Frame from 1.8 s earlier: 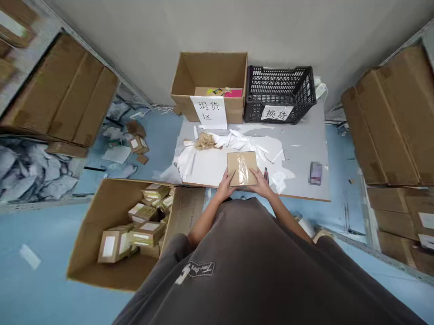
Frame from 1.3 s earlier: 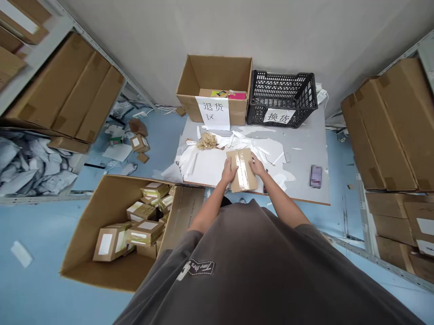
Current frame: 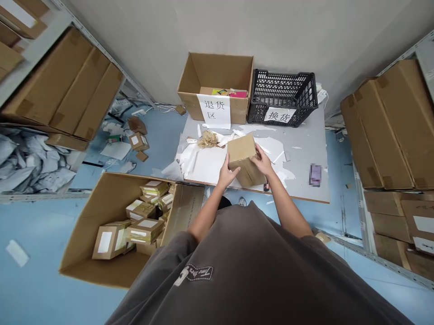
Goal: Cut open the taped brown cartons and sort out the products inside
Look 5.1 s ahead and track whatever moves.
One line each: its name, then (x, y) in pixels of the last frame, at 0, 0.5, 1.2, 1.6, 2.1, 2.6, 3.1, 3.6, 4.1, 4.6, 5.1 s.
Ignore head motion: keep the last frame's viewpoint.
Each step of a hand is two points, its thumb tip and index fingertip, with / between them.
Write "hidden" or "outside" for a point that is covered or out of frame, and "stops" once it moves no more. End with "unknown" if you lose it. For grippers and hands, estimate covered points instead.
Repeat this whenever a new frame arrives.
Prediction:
small taped brown carton: (245, 161) (241, 164) (232, 166) (233, 164) (234, 165) (238, 160) (238, 162) (238, 161) (241, 160) (241, 160) (226, 161)
red and black utility knife: (267, 186) (267, 186) (267, 186) (270, 180) (273, 175) (233, 142) (210, 142) (236, 159) (255, 173) (270, 168) (258, 153)
left hand: (239, 166)/(226, 152) (240, 164)/(230, 153) (231, 177)/(225, 159) (232, 177)/(225, 155) (231, 179)/(226, 155) (244, 174)/(232, 154) (240, 171)/(230, 154) (240, 172)/(230, 154) (240, 171)/(229, 153) (240, 172)/(229, 153) (235, 180)/(237, 165)

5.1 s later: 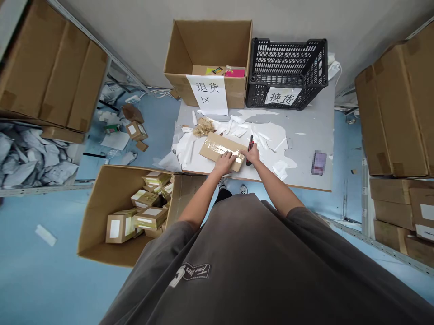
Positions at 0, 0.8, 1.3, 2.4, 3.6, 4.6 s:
red and black utility knife: (250, 148) (252, 166) (254, 170) (251, 165) (246, 159) (242, 154)
left hand: (232, 171)/(234, 155) (229, 171)/(234, 151) (228, 171)/(235, 151) (234, 156)/(230, 143) (230, 157)/(224, 144) (217, 170)/(226, 161)
right hand: (241, 151)/(250, 146) (246, 164)/(247, 168) (242, 164)/(247, 169) (248, 165)/(248, 165) (238, 160)/(246, 159) (233, 157)/(242, 154)

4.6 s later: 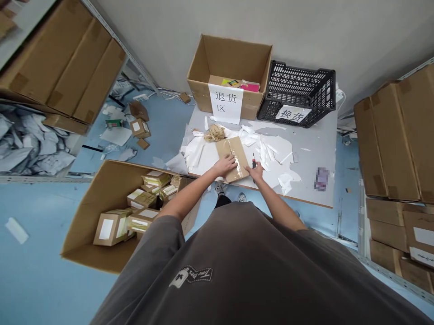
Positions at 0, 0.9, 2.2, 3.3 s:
red and black utility knife: (254, 163) (257, 169) (260, 173) (256, 167)
left hand: (227, 176)/(237, 168) (239, 182)/(236, 160) (240, 166)/(238, 154) (234, 168)/(233, 157)
right hand: (244, 165)/(252, 163) (255, 169)/(257, 172) (257, 170)/(257, 174) (245, 168)/(251, 167)

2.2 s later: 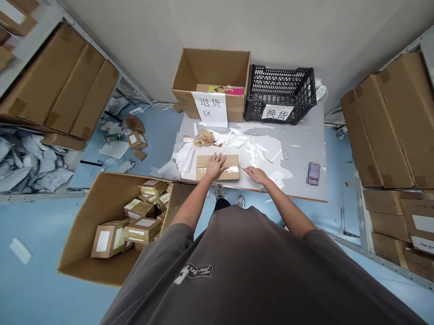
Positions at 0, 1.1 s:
right hand: (244, 169)/(245, 173) (233, 168)/(240, 167)

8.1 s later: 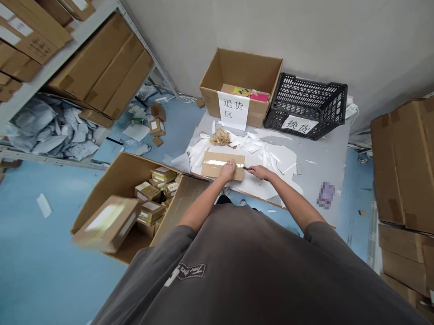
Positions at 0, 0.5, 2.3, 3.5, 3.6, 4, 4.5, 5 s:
small taped brown carton: (223, 166) (222, 165) (223, 165) (231, 158) (228, 161) (225, 168) stops
red and black utility knife: (252, 172) (255, 181) (247, 175) (256, 162) (253, 157) (252, 166) (254, 173) (259, 186)
left hand: (232, 182)/(236, 163) (231, 179)/(237, 164) (234, 164)/(230, 154) (228, 173)/(236, 166) (230, 175)/(235, 166) (234, 183)/(236, 164) (233, 183)/(235, 166) (235, 177)/(236, 163)
right hand: (246, 171)/(249, 174) (245, 176)/(249, 180) (242, 174)/(248, 177) (246, 165)/(254, 164) (243, 161)/(251, 159) (247, 165)/(250, 167) (248, 173)/(253, 176) (249, 180)/(255, 184)

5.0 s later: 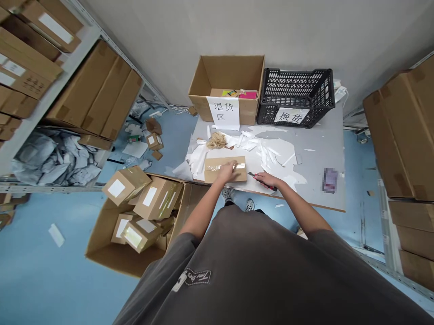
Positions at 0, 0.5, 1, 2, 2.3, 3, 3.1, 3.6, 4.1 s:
small taped brown carton: (225, 170) (226, 168) (226, 169) (225, 172) (224, 171) (221, 167) (221, 166) (217, 166) (224, 166)
red and black utility knife: (262, 181) (253, 171) (254, 168) stops
left hand: (237, 176)/(236, 162) (236, 168)/(232, 157) (236, 167)/(233, 159) (231, 170)/(226, 159) (228, 169)/(223, 159) (220, 170)/(214, 163) (218, 170)/(213, 163) (201, 165)/(203, 164) (207, 169)/(210, 162)
right hand: (251, 176)/(258, 180) (251, 171)/(253, 173) (250, 169)/(252, 169) (256, 159)/(260, 165) (260, 161)/(258, 165) (229, 158)/(237, 150) (228, 155)/(236, 148) (218, 170)/(229, 155) unknown

